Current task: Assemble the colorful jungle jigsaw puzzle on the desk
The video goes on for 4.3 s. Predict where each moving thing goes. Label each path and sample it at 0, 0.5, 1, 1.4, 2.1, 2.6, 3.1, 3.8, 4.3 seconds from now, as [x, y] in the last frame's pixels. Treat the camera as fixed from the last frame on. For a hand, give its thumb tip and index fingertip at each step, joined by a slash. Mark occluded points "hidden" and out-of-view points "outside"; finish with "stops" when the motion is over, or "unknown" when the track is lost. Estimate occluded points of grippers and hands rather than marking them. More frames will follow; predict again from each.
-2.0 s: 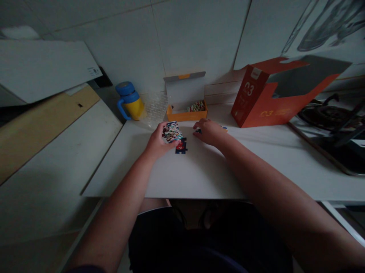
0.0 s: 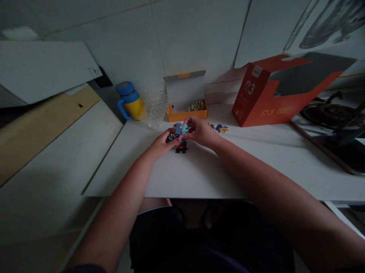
navy and teal jigsaw piece: hidden [180, 128] [180, 127] [180, 127] [194, 140] [201, 137] [199, 140] stops
turquoise jigsaw piece: hidden hidden hidden hidden [184, 131] [184, 132] [182, 131] [191, 124] hidden
right hand: [179, 138]/[185, 126] [180, 137]/[186, 126] [180, 129]/[188, 125] [179, 131]/[187, 126] [191, 139]/[196, 135] [202, 137]/[199, 132] [183, 133]/[186, 130] [193, 124]/[196, 126] [180, 133]/[187, 134]

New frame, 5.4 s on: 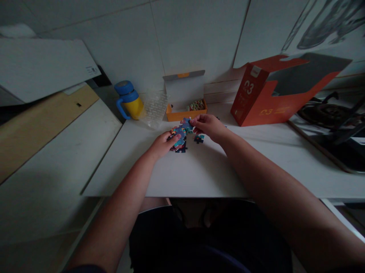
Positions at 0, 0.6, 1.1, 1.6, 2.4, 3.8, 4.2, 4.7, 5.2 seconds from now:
blue jigsaw piece: [187, 124] [188, 125] [198, 118] [217, 131] hidden hidden hidden hidden hidden
dark blue knobbed jigsaw piece: hidden hidden hidden hidden [183, 135] [212, 148] [216, 146] hidden hidden
left hand: [181, 135]/[181, 133] [181, 135]/[181, 134] [181, 135]/[181, 133] [181, 136]/[181, 136] [184, 142]/[184, 139] stops
right hand: [186, 121]/[193, 124] [190, 123]/[194, 128] [199, 116]/[204, 122] [215, 128]/[223, 134] [184, 134]/[187, 131] [200, 142]/[204, 140] [207, 142]/[208, 141] [192, 133]/[194, 131] [187, 132]/[191, 135]

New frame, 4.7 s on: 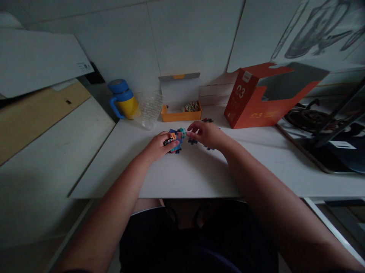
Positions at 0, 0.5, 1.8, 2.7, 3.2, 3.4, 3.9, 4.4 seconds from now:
orange and blue jigsaw piece: [173, 136] [177, 133] [192, 127] stops
navy square jigsaw piece: hidden hidden hidden hidden hidden [184, 135] [204, 125] [226, 140]
left hand: [178, 142]/[179, 138] [179, 144]/[178, 139] [179, 144]/[178, 141] [180, 160]/[178, 144] [180, 154]/[175, 125] [181, 154]/[179, 131] [181, 154]/[178, 136] [181, 154]/[176, 137]
right hand: [186, 134]/[189, 133] [181, 133]/[185, 136] [198, 131]/[199, 123] [179, 149]/[180, 146] [183, 134]/[182, 128] [184, 135]/[184, 135] [208, 126]/[206, 123] unknown

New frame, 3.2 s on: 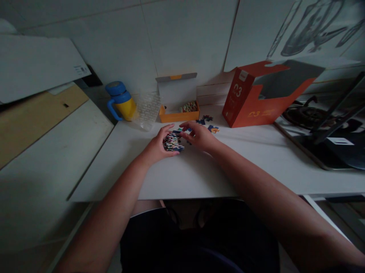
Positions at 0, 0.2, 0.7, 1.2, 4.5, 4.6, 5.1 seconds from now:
navy square jigsaw piece: hidden [183, 135] [202, 125] [224, 139] stops
left hand: [179, 154]/[173, 126] [179, 154]/[177, 131] [179, 155]/[177, 136] [179, 154]/[174, 137] [179, 155]/[174, 139] [179, 154]/[174, 139] [180, 153]/[176, 135]
right hand: [181, 134]/[180, 128] [182, 136]/[182, 136] [206, 126]/[204, 123] unknown

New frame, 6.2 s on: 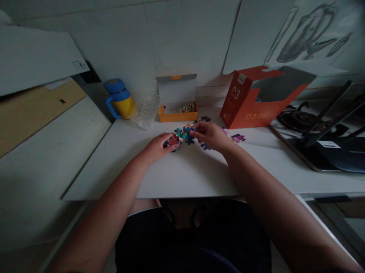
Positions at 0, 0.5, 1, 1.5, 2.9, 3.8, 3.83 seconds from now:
stack of jigsaw pieces: [172, 143] [172, 144] [172, 143] [171, 143] [167, 140] [170, 135] [169, 134]
clump of teal jigsaw pieces: [187, 134] [234, 154] [236, 156] [238, 152] [249, 157] stops
left hand: [178, 146]/[177, 141] [178, 147]/[179, 141] [177, 147]/[179, 140] [177, 147]/[179, 140] [178, 147]/[175, 134] [175, 142]/[172, 135] [175, 141]/[171, 134]
right hand: [189, 133]/[194, 132] [241, 151]/[242, 154] [243, 154]/[245, 156] [247, 148]/[250, 151] [172, 152]/[166, 140] [182, 134]/[192, 134] [183, 134]/[193, 134]

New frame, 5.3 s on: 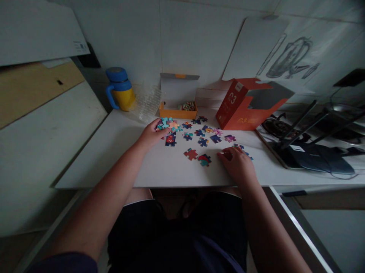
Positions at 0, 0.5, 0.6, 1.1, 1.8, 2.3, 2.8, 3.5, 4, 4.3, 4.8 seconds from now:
red and green jigsaw piece: [204, 159] [204, 159] [205, 159] [205, 171] [187, 173] [170, 150] stops
right hand: [220, 154]/[223, 154] [209, 158]/[213, 154] [203, 164]/[208, 156] [208, 177]/[204, 165] [191, 179]/[190, 169] [171, 155]/[172, 147] [171, 155]/[172, 147] [174, 156]/[171, 148] [173, 156]/[172, 149] [172, 156]/[172, 148] [170, 158]/[167, 148]

